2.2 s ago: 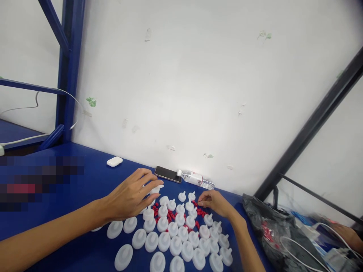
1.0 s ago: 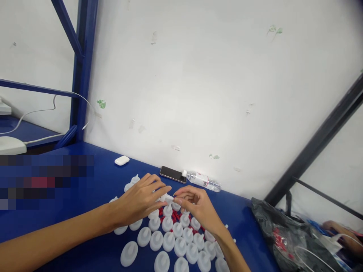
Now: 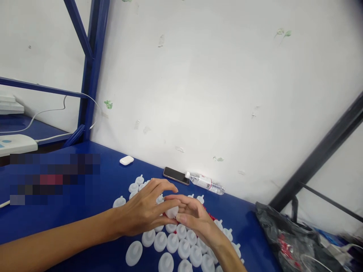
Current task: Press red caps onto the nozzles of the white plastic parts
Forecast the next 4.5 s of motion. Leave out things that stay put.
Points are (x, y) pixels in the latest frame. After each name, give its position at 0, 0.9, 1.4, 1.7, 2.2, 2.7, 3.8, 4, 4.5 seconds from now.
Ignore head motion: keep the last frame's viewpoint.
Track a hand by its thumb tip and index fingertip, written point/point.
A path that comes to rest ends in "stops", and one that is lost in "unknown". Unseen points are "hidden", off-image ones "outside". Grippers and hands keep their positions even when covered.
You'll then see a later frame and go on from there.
white plastic nozzle part: (172, 210) (161, 172) (138, 169) hidden hidden hidden (138, 174) stops
white plastic nozzle part: (140, 180) (140, 180) (140, 180) (140, 180) (140, 178) (140, 181) (172, 199) (170, 196) (171, 201)
small red cap: (175, 218) (166, 175) (139, 165) hidden hidden hidden (140, 169) stops
left hand: (175, 220)/(177, 205) (162, 176)/(167, 169) (144, 170)/(141, 166) (149, 172)/(144, 174) (145, 181)/(142, 175) (142, 184)/(140, 178) (174, 204)/(174, 193) (172, 201)/(173, 190) (172, 204)/(174, 193)
right hand: (178, 218)/(167, 199) (192, 186)/(185, 183) (207, 189)/(202, 187) (209, 202)/(205, 202) (200, 204)/(202, 206) (204, 197)/(202, 198) (179, 198)/(179, 197) (181, 196)/(181, 194) (177, 203)/(178, 202)

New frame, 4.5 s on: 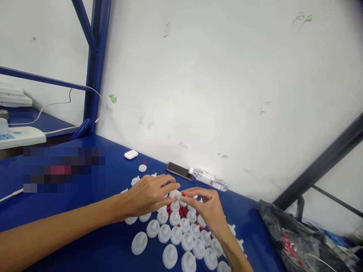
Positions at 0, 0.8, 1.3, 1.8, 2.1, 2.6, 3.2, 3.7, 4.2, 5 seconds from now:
white plastic nozzle part: (176, 195) (179, 205) (180, 205) (181, 197) (184, 189) (182, 192) (181, 198) (179, 198) (153, 155) hidden
small red cap: (184, 194) (182, 214) (184, 214) (179, 203) (177, 197) (173, 189) (172, 194) hidden hidden hidden
left hand: (176, 198)/(179, 188) (179, 208)/(184, 202) (181, 211)/(186, 204) (176, 202)/(184, 206) (176, 193)/(184, 192) (175, 189)/(173, 191) (169, 192)/(167, 201) (171, 193)/(168, 201) (152, 154)/(153, 157) (155, 165)/(155, 167)
right hand: (181, 197)/(182, 196) (176, 223)/(173, 196) (174, 230)/(172, 198) (177, 210)/(174, 190) (185, 194)/(185, 183) (178, 198)/(180, 185) (179, 202)/(177, 190) (175, 202)/(174, 188) (203, 182)/(197, 178) (212, 194)/(210, 197)

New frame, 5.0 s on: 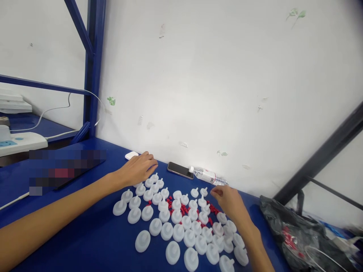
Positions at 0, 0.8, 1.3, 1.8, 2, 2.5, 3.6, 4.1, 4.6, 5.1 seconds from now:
white plastic nozzle part: (154, 178) (154, 179) (159, 165) (168, 189) (175, 198) (175, 199) (180, 207) (161, 172) (148, 167) (151, 167)
small red cap: hidden hidden hidden (185, 192) (182, 197) hidden (183, 214) (164, 169) (150, 163) (153, 162)
left hand: (156, 166)/(156, 168) (157, 175)/(157, 176) (160, 159)/(161, 161) (176, 201)/(173, 184) (179, 211)/(175, 192) (180, 209)/(177, 192) (183, 217)/(187, 203) (165, 176)/(167, 170) (153, 170)/(150, 166) (156, 169)/(154, 166)
right hand: (213, 192)/(210, 195) (210, 192)/(208, 193) (208, 182)/(206, 182) (184, 194)/(185, 191) (179, 201)/(181, 196) (180, 201)/(182, 192) (176, 221)/(170, 206) (197, 180)/(188, 180) (191, 183)/(182, 187) (188, 185)/(180, 188)

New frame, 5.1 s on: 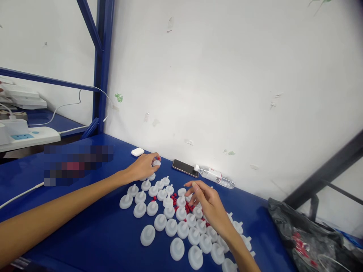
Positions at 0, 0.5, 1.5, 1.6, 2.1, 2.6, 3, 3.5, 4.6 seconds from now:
white plastic nozzle part: (151, 177) (151, 177) (155, 173) (156, 168) (172, 173) (177, 189) (177, 190) (179, 191) (183, 200)
small red cap: hidden hidden hidden hidden hidden (186, 190) (185, 191) hidden (188, 209)
left hand: (161, 165)/(159, 162) (162, 166)/(159, 166) (158, 175)/(154, 172) (161, 171)/(158, 166) (173, 178)/(176, 169) (179, 193)/(179, 188) (178, 195)/(180, 187) (178, 196)/(182, 187) (187, 216)/(194, 190)
right hand: (194, 183)/(185, 185) (191, 186)/(182, 193) (220, 203)/(216, 204) (219, 202)/(215, 204) (205, 181)/(205, 184) (188, 191)/(187, 193) (187, 191)/(185, 193) (189, 190)/(185, 183) (192, 199)/(180, 190)

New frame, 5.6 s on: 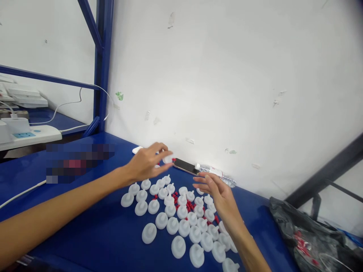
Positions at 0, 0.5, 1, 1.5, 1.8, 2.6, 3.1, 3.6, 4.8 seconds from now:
white plastic nozzle part: (168, 159) (143, 152) (142, 155) (140, 158) (138, 161) stops
white plastic nozzle part: hidden hidden (210, 189) (208, 182) (185, 197) (178, 175) (180, 180) (183, 187) hidden
small red cap: (174, 160) (145, 149) (144, 152) (142, 154) stops
small red cap: hidden hidden hidden hidden hidden hidden (212, 176) (193, 187) hidden
left hand: (172, 164)/(172, 155) (150, 154)/(146, 151) (148, 158)/(143, 156) (166, 158)/(169, 158) (191, 209)/(192, 191) (177, 180)/(180, 173) (179, 184)/(183, 177) (183, 192)/(188, 184) (185, 206)/(199, 203)
right hand: (207, 175)/(198, 174) (208, 187)/(202, 181) (218, 184)/(214, 183) (214, 180)/(211, 181) (193, 191)/(193, 192) (221, 202)/(218, 203) (215, 177)/(211, 177) (193, 188)/(193, 189) (189, 211)/(186, 192)

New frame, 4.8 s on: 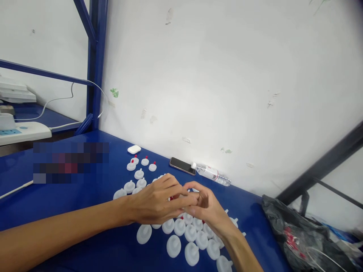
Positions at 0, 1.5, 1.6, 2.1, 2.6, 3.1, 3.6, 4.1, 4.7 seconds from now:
white plastic nozzle part: hidden (193, 186) (188, 184) (176, 180) (176, 181) (176, 183) (179, 188) (181, 194) (186, 205)
small red cap: hidden hidden hidden hidden hidden hidden (197, 187) (188, 192) hidden
left hand: (181, 206)/(194, 202) (166, 166)/(168, 164) (175, 183)/(179, 169) (176, 184)/(182, 175) (175, 185)/(182, 177) (175, 187)/(182, 179) (176, 192)/(183, 184) (180, 197)/(187, 185) (182, 207)/(194, 202)
right hand: (185, 211)/(182, 192) (198, 185)/(196, 185) (195, 184)/(194, 185) (213, 186)/(211, 186) (219, 204)/(215, 206) (213, 196)/(211, 197) (197, 188)/(197, 188) (188, 194)/(187, 194) (186, 212)/(178, 191)

